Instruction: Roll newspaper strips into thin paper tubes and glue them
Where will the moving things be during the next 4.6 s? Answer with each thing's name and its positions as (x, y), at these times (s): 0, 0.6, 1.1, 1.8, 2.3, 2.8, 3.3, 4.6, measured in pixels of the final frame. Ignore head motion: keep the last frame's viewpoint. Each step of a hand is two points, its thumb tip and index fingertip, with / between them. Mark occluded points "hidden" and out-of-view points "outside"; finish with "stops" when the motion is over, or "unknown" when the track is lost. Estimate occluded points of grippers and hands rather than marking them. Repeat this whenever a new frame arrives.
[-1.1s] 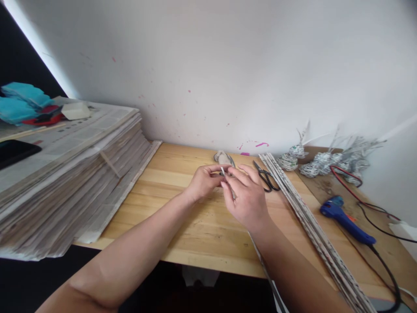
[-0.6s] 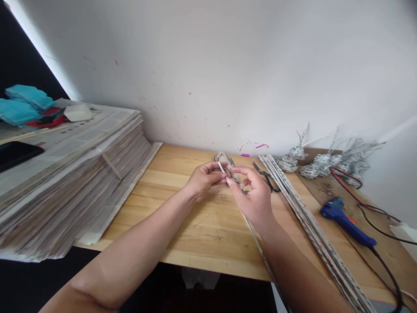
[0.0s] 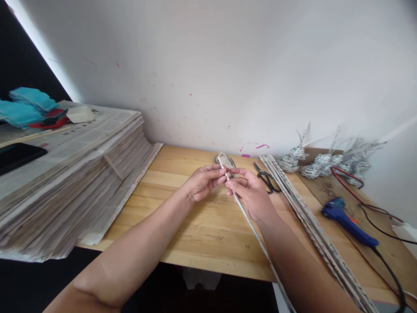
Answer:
thin rolled newspaper tube: (255, 232) (254, 232) (246, 232) (250, 239) (280, 254) (274, 261) (310, 264) (321, 237)
left hand: (226, 172)/(228, 169) (225, 171)/(227, 169) (225, 168)/(224, 169) (214, 163)/(211, 157) (221, 169)/(222, 162) (227, 179)/(229, 170) (227, 176)/(231, 175) (223, 177)/(227, 169)
right hand: (227, 181)/(231, 172) (228, 182)/(227, 179) (227, 182)/(231, 178) (224, 185)/(230, 182) (258, 225)/(263, 220) (254, 233)/(259, 227) (282, 225)/(287, 220) (232, 178)/(233, 177)

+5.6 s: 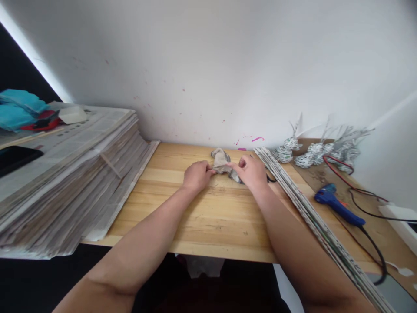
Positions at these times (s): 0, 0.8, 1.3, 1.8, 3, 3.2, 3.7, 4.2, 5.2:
left hand: (215, 170)/(210, 173) (218, 164)/(216, 165) (221, 164)/(223, 161) (218, 165)/(220, 165) (220, 164)/(222, 164) (219, 166)/(222, 165) (220, 170)/(219, 173) (220, 166)/(220, 167) (221, 167)/(223, 167)
right hand: (230, 162)/(239, 167) (231, 158)/(233, 161) (225, 161)/(223, 162) (222, 165)/(218, 165) (223, 164)/(222, 166) (223, 165)/(223, 167) (222, 169)/(223, 172) (224, 166)/(224, 169) (224, 166)/(224, 170)

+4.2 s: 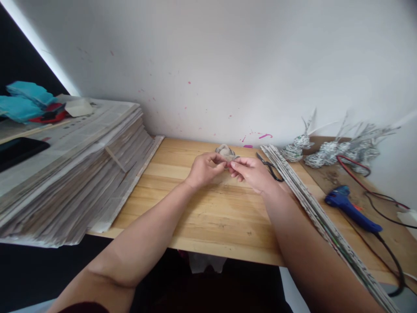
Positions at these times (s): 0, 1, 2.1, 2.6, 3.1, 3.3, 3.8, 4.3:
left hand: (226, 163)/(226, 164) (226, 165)/(228, 164) (227, 159)/(227, 163) (229, 161)/(231, 162) (221, 151)/(220, 157) (219, 151)/(214, 163) (217, 156)/(218, 150) (210, 155)/(211, 152)
right hand: (229, 163)/(229, 167) (230, 163)/(229, 167) (237, 155)/(235, 157) (231, 160)/(229, 160) (225, 184)/(233, 196) (215, 247)/(210, 239) (207, 191)/(205, 188) (223, 179)/(224, 184)

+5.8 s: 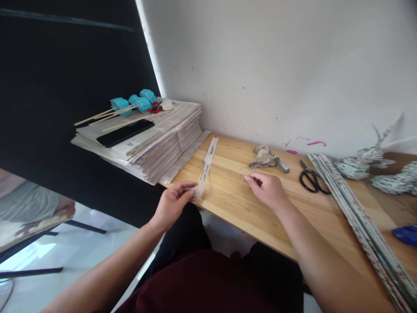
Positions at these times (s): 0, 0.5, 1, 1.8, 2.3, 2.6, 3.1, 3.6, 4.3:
newspaper strip with green picture: (207, 165) (230, 183) (232, 182) (263, 169) (274, 172) (290, 175) (279, 183) (268, 189) (265, 192)
newspaper strip with printed text: hidden hidden hidden (230, 220) (239, 218) (246, 232) hidden hidden (211, 224)
left hand: (195, 191)/(196, 186) (228, 226)/(231, 223) (235, 217)/(228, 214) (227, 184)/(220, 164) (256, 222)/(251, 183) (238, 252)/(254, 251) unknown
right hand: (246, 177)/(248, 185) (241, 181)/(241, 183) (243, 183)/(233, 172) (268, 162)/(265, 163) (280, 158)/(276, 163) (298, 155)/(293, 160) (276, 163)/(272, 165) (261, 171)/(259, 173) (263, 176)/(260, 179)

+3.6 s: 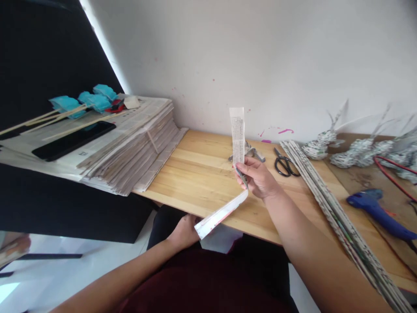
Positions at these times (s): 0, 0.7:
left hand: (211, 231)/(207, 222) (213, 252)/(224, 243)

